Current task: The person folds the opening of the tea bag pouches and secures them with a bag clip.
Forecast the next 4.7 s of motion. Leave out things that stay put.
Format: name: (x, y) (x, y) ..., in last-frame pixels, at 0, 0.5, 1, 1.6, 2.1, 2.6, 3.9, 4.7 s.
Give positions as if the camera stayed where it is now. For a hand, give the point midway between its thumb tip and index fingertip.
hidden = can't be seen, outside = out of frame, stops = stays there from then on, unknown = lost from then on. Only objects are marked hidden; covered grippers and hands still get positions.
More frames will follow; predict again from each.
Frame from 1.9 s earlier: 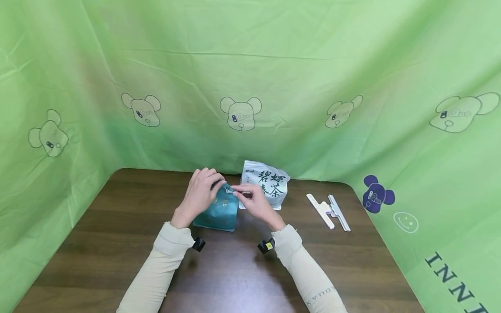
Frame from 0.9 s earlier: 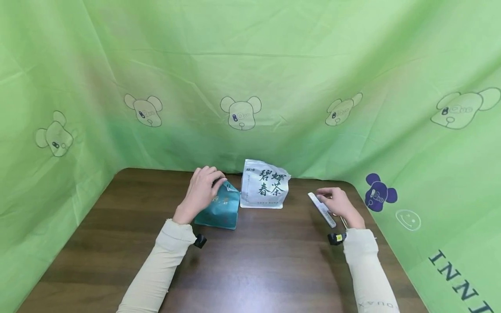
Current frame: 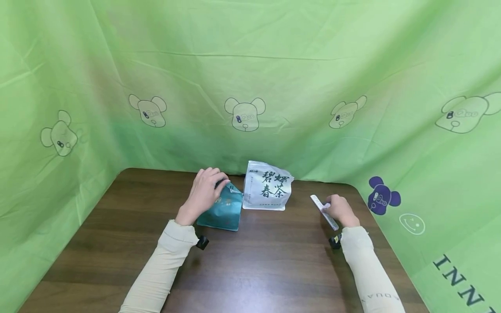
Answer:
purple bag clip: (324, 212) (322, 211) (321, 212) (321, 213) (317, 215) (306, 219) (257, 198) (247, 193)
right hand: (338, 207) (333, 207) (334, 210) (333, 209) (330, 207) (316, 213) (273, 197) (263, 190)

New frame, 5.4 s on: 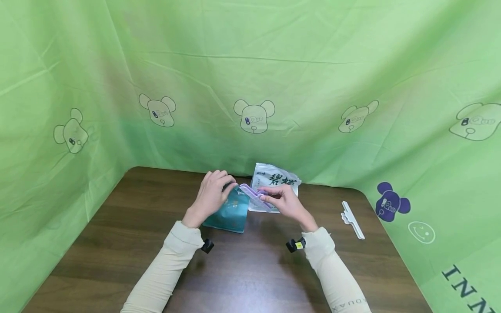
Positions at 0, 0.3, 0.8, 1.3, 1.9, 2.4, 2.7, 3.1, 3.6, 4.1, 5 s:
purple bag clip: (257, 196) (256, 196) (255, 196) (252, 195) (249, 193) (247, 191) (245, 191) (244, 190) (242, 188) (242, 188) (235, 183)
left hand: (250, 185) (250, 186) (250, 185) (250, 184) (245, 181) (244, 179) (242, 181) (242, 177) (240, 178) (236, 177) (235, 172)
right hand: (273, 194) (273, 195) (272, 195) (268, 192) (265, 190) (263, 189) (262, 188) (260, 187) (260, 186) (257, 186) (251, 180)

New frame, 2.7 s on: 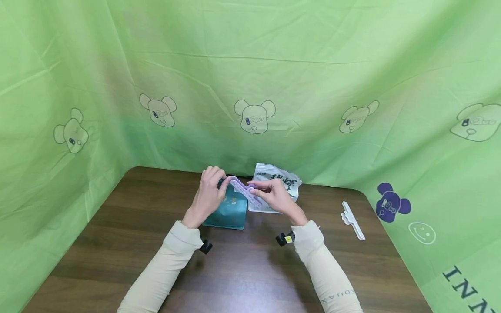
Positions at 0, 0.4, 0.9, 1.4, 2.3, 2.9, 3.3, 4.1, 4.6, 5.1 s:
teal tea pouch: (228, 206) (227, 206) (227, 206) (226, 205) (226, 205) (226, 207) (226, 206) (225, 201) (225, 189) (226, 188)
purple bag clip: (246, 191) (244, 190) (242, 189) (242, 189) (235, 183) (234, 183) (233, 181) (232, 176) (231, 167) (231, 168)
left hand: (242, 181) (242, 177) (240, 179) (236, 177) (236, 172) (241, 175) (240, 176) (240, 171) (240, 164) (240, 166)
right hand: (263, 189) (261, 187) (260, 186) (258, 186) (252, 180) (250, 182) (243, 182) (243, 177) (242, 168) (242, 169)

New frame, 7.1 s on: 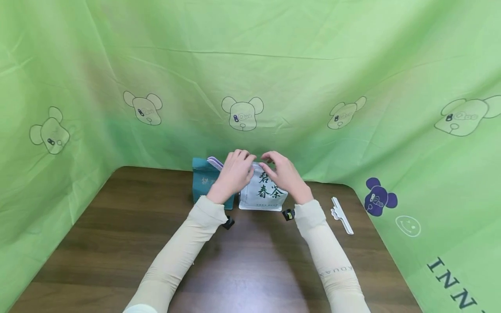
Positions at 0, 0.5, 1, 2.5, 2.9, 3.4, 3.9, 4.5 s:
white tea pouch with green characters: (264, 187) (265, 187) (267, 189) (247, 211) stops
left hand: (267, 162) (277, 168) (277, 170) (254, 188) (256, 189) (258, 189) (263, 190) (272, 191)
right hand: (274, 162) (288, 172) (292, 172) (270, 191) (270, 194) (277, 196) stops

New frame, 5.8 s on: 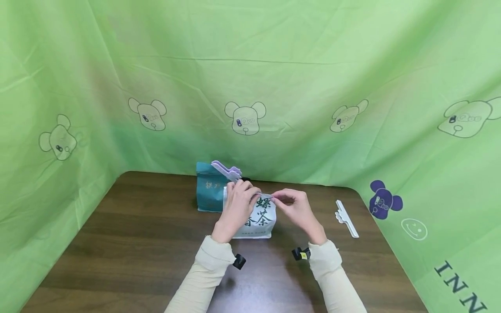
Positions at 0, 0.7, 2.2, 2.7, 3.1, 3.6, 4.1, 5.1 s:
right hand: (285, 199) (283, 199) (279, 205) (280, 206) (277, 209) (269, 203) stops

